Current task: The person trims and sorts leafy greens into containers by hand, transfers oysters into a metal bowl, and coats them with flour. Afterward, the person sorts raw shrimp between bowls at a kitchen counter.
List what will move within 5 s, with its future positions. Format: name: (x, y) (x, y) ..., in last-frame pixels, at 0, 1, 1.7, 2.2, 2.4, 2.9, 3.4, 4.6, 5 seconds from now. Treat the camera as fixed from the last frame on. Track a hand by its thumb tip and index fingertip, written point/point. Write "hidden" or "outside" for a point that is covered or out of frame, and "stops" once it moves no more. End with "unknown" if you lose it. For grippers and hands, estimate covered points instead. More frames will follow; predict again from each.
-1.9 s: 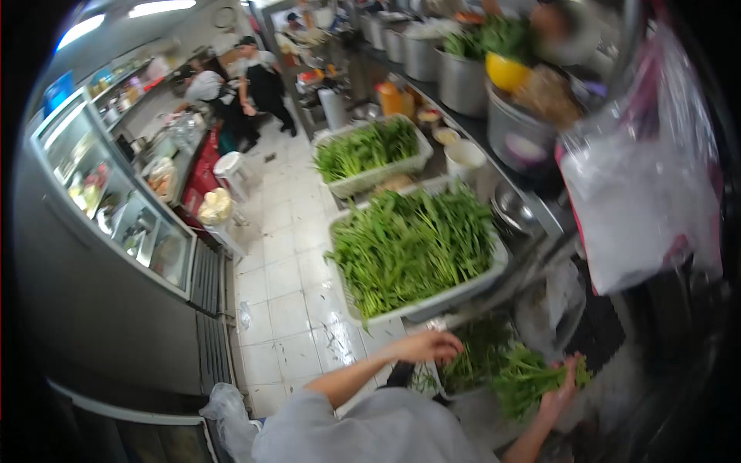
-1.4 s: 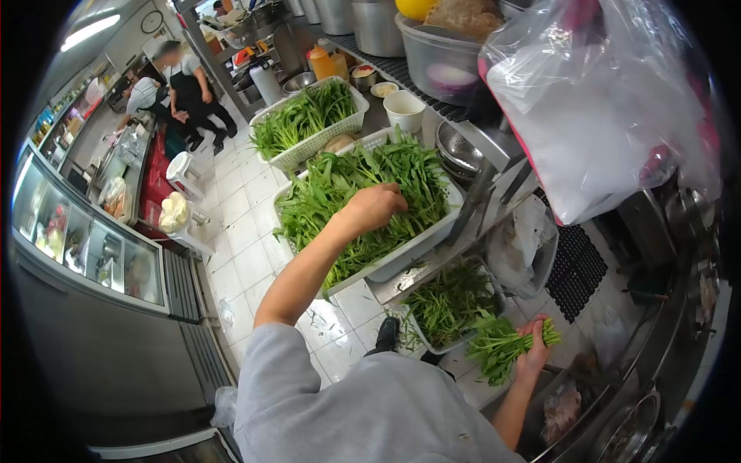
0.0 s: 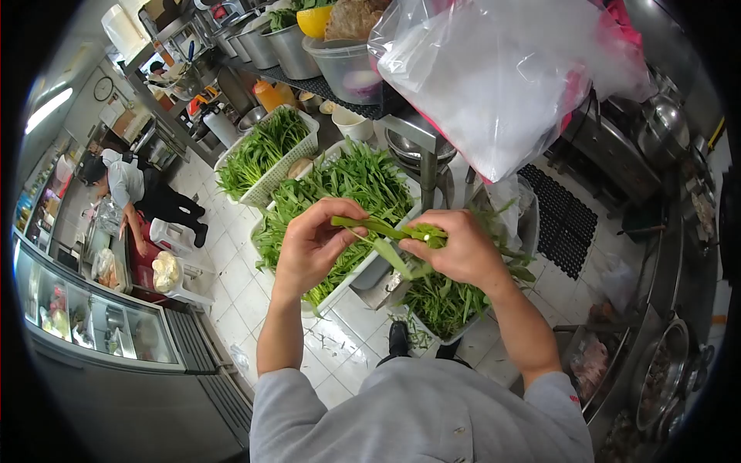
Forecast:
thick bunch of water spinach: (452, 237) (498, 303) (523, 314) (522, 300) (518, 297) (473, 284) (486, 297) (468, 272) (453, 264)
left hand: (356, 233)/(358, 216) (451, 306)/(449, 298) (335, 246)/(332, 244) (295, 249)/(292, 246) (296, 239)/(296, 233) (435, 280)/(436, 264) (437, 285)/(441, 272) (366, 217)/(371, 213) (426, 241)/(432, 238)
right hand: (408, 244)/(411, 231) (459, 309)/(461, 301) (543, 293)/(545, 292) (543, 277)/(550, 268) (530, 275)/(533, 268) (441, 283)/(441, 261) (468, 296)/(470, 285) (461, 249)/(461, 238) (440, 233)/(440, 232)

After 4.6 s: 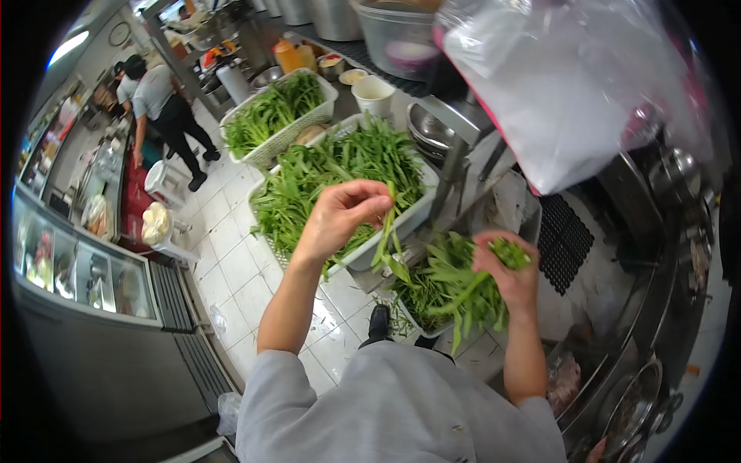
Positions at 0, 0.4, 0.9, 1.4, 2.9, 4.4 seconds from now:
thick bunch of water spinach: (480, 275) (464, 264) (474, 276) (499, 300) (457, 313) (488, 300)
left hand: (385, 200)/(389, 196) (442, 236)/(447, 233) (434, 236)/(442, 230) (423, 253)/(428, 239) (450, 290)/(453, 283) (257, 118)/(257, 109)
right hand: (477, 251)/(478, 239) (457, 229)/(456, 228) (476, 239)/(476, 237) (511, 270)/(514, 258) (463, 291)/(464, 285) (496, 274)/(502, 267)

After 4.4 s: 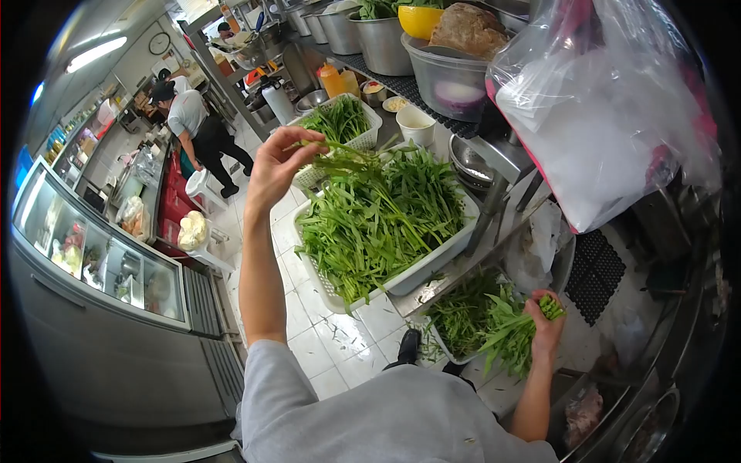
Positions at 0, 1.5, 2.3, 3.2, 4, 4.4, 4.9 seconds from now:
thick bunch of water spinach: (519, 329) (512, 349) (548, 383) (543, 388) (547, 383) (554, 372) (536, 343)
left hand: (313, 148)/(312, 139) (440, 314)/(452, 306) (496, 318)/(501, 301) (525, 304)/(531, 297) (519, 311)/(525, 299) (538, 329)/(535, 324) (539, 358)/(567, 287)
right hand: (529, 304)/(534, 297) (466, 329)/(472, 312) (562, 339)/(560, 337) (541, 348)/(541, 347) (550, 342)/(550, 340) (568, 327)/(562, 318) (558, 295)/(557, 295)

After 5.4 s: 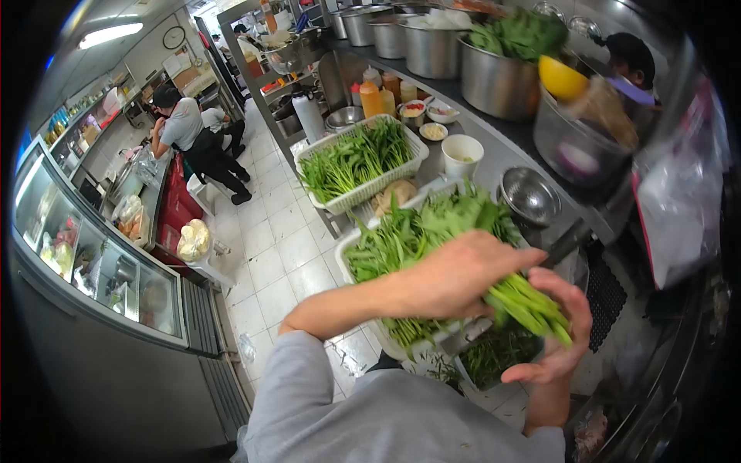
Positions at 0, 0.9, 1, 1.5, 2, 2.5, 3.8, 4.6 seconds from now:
thick bunch of water spinach: (492, 272) (370, 143) (374, 147) (377, 137) (388, 122) hidden hidden hidden
small bunch of water spinach: hidden hidden hidden (464, 255) (479, 221) (555, 296) (521, 411) (546, 403)
left hand: (492, 302)/(540, 249) (390, 172)/(392, 145) (389, 170)/(392, 144) (400, 152)/(402, 135) (439, 205)/(453, 188) (556, 311)/(563, 300) (520, 419)/(517, 413) (542, 411)/(549, 398)
right hand: (502, 376)/(560, 286) (515, 370)/(542, 366) (510, 366)/(536, 360) (478, 279)/(483, 278) (494, 244)/(503, 239) (574, 340)/(581, 334) (521, 421)/(521, 425) (545, 427)/(547, 421)

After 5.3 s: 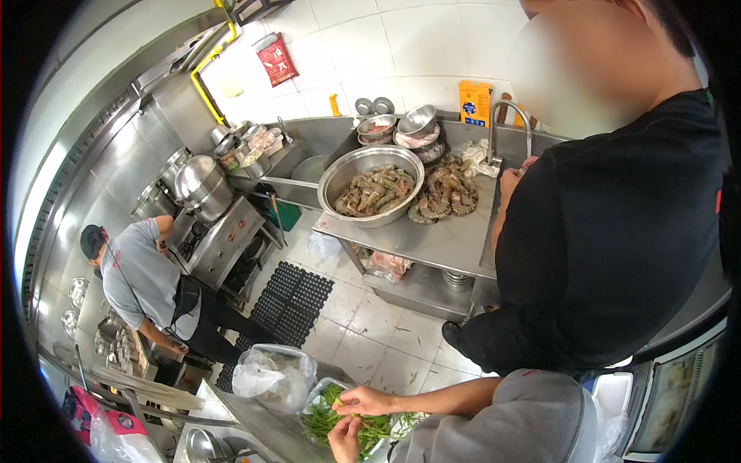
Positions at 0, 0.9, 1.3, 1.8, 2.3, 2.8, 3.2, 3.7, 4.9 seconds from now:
small bunch of water spinach: (347, 414) (323, 409) (354, 425) (292, 438) outside (273, 459) (293, 442) (332, 433) (351, 394)
left hand: (356, 420)/(357, 415) outside outside unknown
right hand: (338, 409)/(336, 408) (282, 404)/(279, 405) (311, 437)/(308, 434) (267, 460)/(262, 456) outside outside outside outside/(320, 460) (307, 404)/(310, 406)

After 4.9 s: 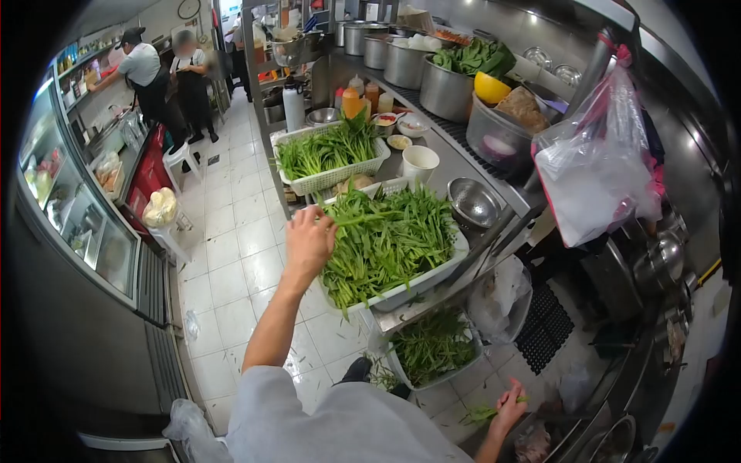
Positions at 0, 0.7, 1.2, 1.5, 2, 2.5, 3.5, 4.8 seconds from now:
small bunch of water spinach: (492, 409) (512, 340) (458, 382) (464, 403) (488, 381) (531, 361) (493, 385) (499, 381)
left hand: (331, 226)/(328, 221) (420, 302)/(418, 293) (416, 377)/(415, 372) (433, 392)/(428, 387) (473, 362)/(471, 359) (531, 341)/(532, 330) (459, 326)/(461, 316) (379, 132)/(379, 126)
right hand: (519, 384)/(511, 380) (468, 334)/(473, 320) (424, 379)/(427, 373) (434, 397)/(439, 394) (482, 368)/(486, 360) (544, 338)/(536, 334) (519, 362)/(510, 361) (514, 349)/(507, 349)

